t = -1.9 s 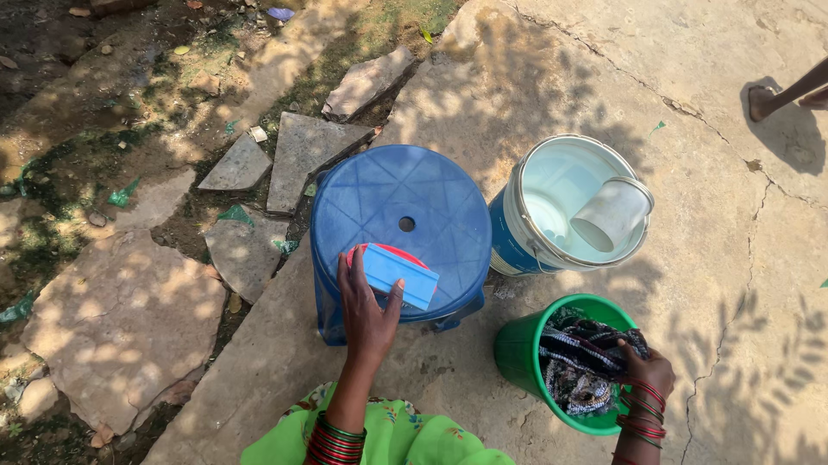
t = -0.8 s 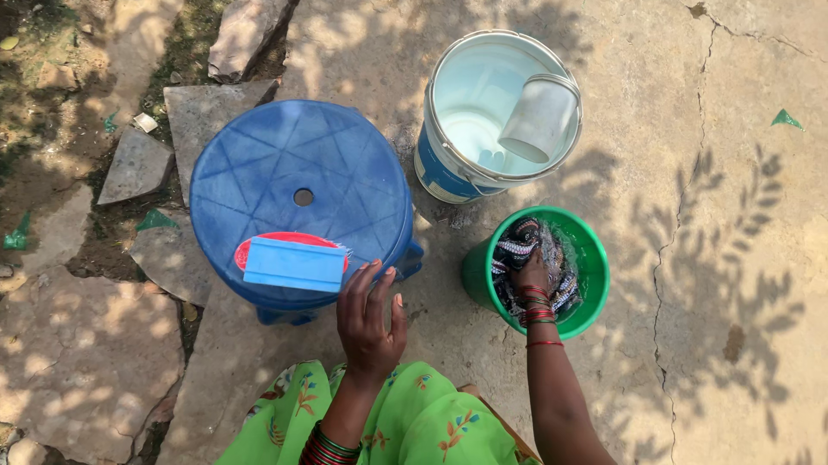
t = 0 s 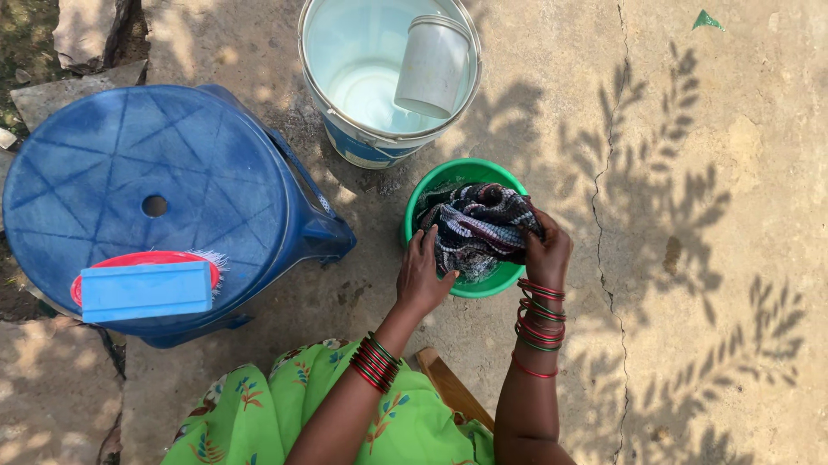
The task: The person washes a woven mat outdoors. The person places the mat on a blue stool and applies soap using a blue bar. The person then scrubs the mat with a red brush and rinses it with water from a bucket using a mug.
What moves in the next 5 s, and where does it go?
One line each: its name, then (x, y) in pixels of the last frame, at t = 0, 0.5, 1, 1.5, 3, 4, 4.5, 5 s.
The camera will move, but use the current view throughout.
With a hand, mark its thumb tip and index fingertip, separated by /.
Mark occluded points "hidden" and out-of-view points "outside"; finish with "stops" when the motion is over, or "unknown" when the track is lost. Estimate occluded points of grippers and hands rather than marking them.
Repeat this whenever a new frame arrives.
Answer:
striped woven mat: (476, 222) (562, 236) (561, 234) (365, 191) (175, 177) (176, 218) (177, 221) (208, 207)
blue soap bar: (146, 291) (146, 291) (146, 291) (146, 291) (399, 205) (477, 245) (433, 236) (319, 155)
red scrub brush: (145, 271) (145, 271) (145, 271) (145, 271) (377, 217) (469, 238) (448, 290) (448, 290)
left hand: (456, 274)/(433, 224) (503, 259)/(476, 215) (499, 250)/(498, 238) (269, 251)/(259, 218) (218, 231)/(158, 208) (246, 278)/(229, 277) (213, 287)/(201, 285) (251, 303)/(220, 266)
right hand: (527, 230)/(530, 205) (636, 253)/(657, 223) (632, 250)/(654, 220) (481, 184)/(492, 133) (380, 214)/(420, 169) (451, 243)/(498, 229) (430, 214)/(435, 184) (303, 157)/(314, 130)

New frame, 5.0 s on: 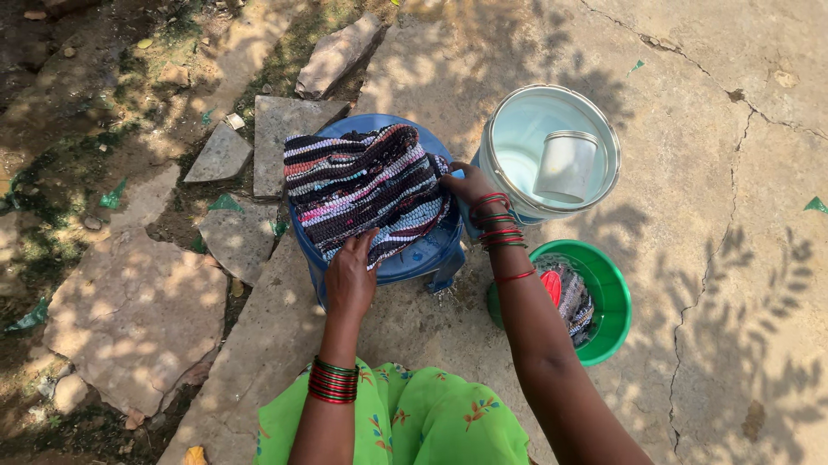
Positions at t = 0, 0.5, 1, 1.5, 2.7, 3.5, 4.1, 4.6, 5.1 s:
striped woven mat: (367, 190) (403, 132) (381, 192) (379, 185) (388, 192) stops
blue soap bar: (458, 177) (477, 136) (473, 251) (342, 222) (326, 240) (320, 188) (359, 206) (413, 194) (406, 199)
left hand: (378, 266)/(372, 228) (298, 150)/(300, 123) (374, 272)/(367, 238) (361, 280)/(364, 256) (399, 303)/(373, 266) (401, 299)/(374, 263) (404, 297)/(372, 262) (398, 282)/(371, 253) (391, 261)/(390, 240)
right hand: (439, 178)/(449, 164) (500, 73)/(505, 63) (474, 209)/(480, 203) (344, 239)/(334, 194) (339, 259)/(318, 237) (329, 210)/(313, 182) (366, 224)/(358, 200) (410, 208)/(418, 181) (401, 218)/(410, 186)

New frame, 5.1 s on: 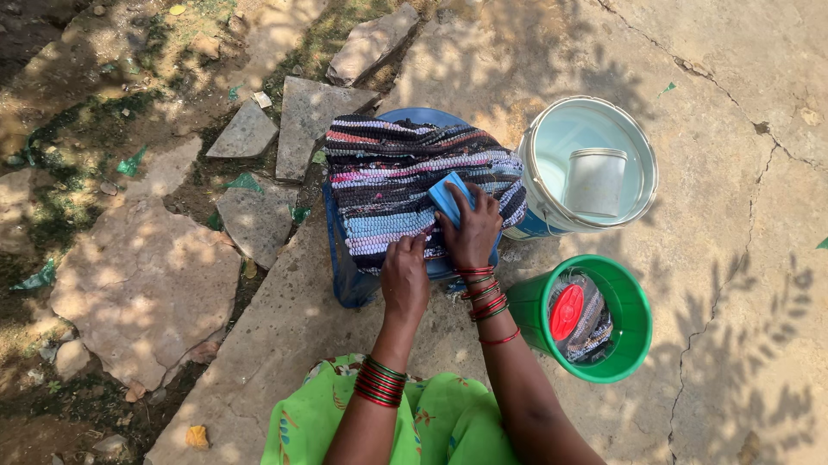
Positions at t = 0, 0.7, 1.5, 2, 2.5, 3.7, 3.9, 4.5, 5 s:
blue soap bar: (452, 198) (449, 207) (446, 221) (473, 218) (472, 214) (441, 217) (474, 174) (478, 162) (367, 173)
left hand: (419, 258)/(420, 236) (405, 276)/(403, 262) (396, 274)/(398, 260) (437, 269)/(436, 238) (437, 253)/(433, 250) (445, 259)/(433, 254) (446, 259)/(433, 254) (416, 246)/(400, 227) (388, 256)/(372, 221)
right hand: (434, 215)/(447, 183) (431, 221)/(443, 195) (436, 238)/(443, 210) (458, 226)/(486, 203) (456, 224)/(480, 198) (434, 232)/(439, 201) (457, 189)/(474, 159) (460, 176)/(477, 146) (367, 196)/(360, 160)

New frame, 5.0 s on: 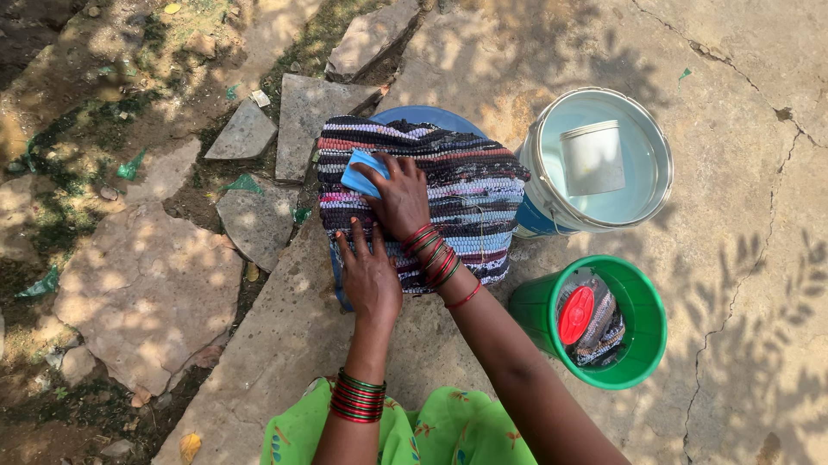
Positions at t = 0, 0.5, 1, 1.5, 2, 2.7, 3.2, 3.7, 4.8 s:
striped woven mat: (422, 200) (421, 202) (423, 201) (423, 205) (416, 208) (427, 212) (426, 223) (430, 219) (430, 214)
blue soap bar: (366, 174) (356, 157) (331, 166) (360, 127) (473, 156) (487, 155) (449, 181) (436, 188) (436, 197)
left hand: (389, 259)/(373, 224) (378, 264)/(374, 225) (382, 263)/(375, 224) (384, 259)/(377, 225) (378, 227)/(355, 208) (412, 245)/(388, 217) (394, 273)/(368, 238) (397, 270)/(371, 233) (391, 264)/(369, 228)
right hand: (367, 198)/(359, 162) (354, 183)/(348, 145) (334, 193)/(316, 161) (361, 153)/(349, 119) (459, 172)/(477, 143) (473, 167)/(494, 144) (438, 203)/(445, 175) (428, 204)/(436, 176) (575, 132)/(560, 158)

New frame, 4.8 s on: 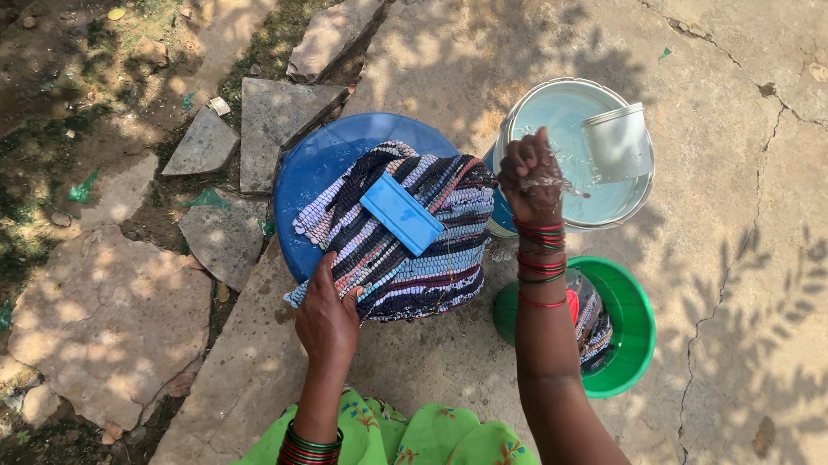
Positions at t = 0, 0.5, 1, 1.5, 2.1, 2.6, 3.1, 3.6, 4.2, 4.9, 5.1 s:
blue soap bar: (401, 213) (389, 203) (378, 195) (393, 181) (449, 170) (440, 176) (366, 252) (392, 246) (424, 228) (402, 261) (402, 261)
left hand: (357, 290)/(328, 254) (363, 288)/(333, 253) (364, 285)/(333, 257) (367, 284)/(338, 255) (365, 289)/(337, 256) (385, 267)/(380, 255) (354, 292)/(357, 282) (355, 292)/(355, 293) (354, 291)/(356, 287) (357, 285)/(356, 286) (353, 277)/(353, 265)
right hand: (547, 135)/(532, 165) (379, 227)/(385, 188) (365, 223)/(360, 189) (381, 211)/(376, 177) (432, 188)/(442, 156) (422, 190)/(436, 153) (363, 278)/(354, 245) (390, 265)/(392, 231) (413, 247)/(422, 219) (420, 246)/(427, 221) (403, 282)/(408, 275)

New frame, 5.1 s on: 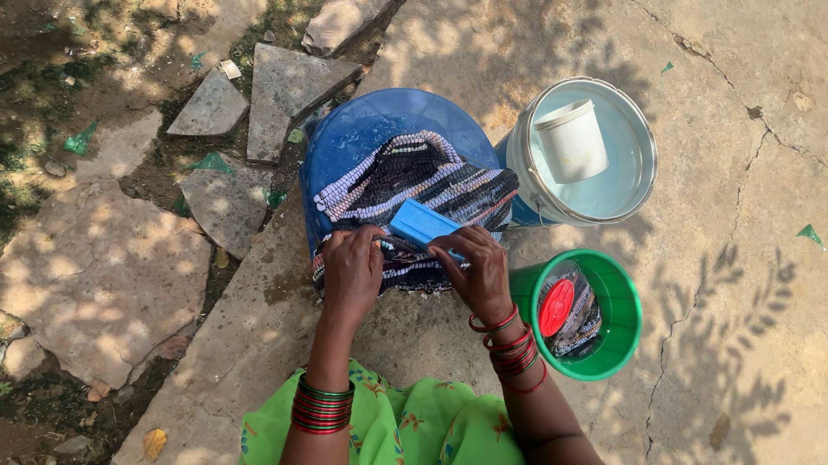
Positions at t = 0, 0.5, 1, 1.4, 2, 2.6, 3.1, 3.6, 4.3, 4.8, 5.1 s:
left hand: (377, 244)/(378, 232) (378, 244)/(379, 233) (377, 247)/(379, 235) (374, 246)/(377, 235) (373, 245)/(376, 236) (374, 245)/(378, 236) (380, 256)/(386, 231) (451, 319)/(441, 318) (448, 297)/(454, 292) (448, 291)/(449, 289) (444, 297)/(447, 283)
right hand: (430, 251)/(435, 245) (405, 270)/(412, 265) (486, 254)/(482, 257) (643, 251)/(643, 255) (457, 298)/(475, 286) (470, 310)/(480, 314) (521, 288)/(526, 296) (644, 294)/(626, 297) (686, 292)/(664, 296) (456, 297)/(456, 282) (492, 289)/(493, 283)

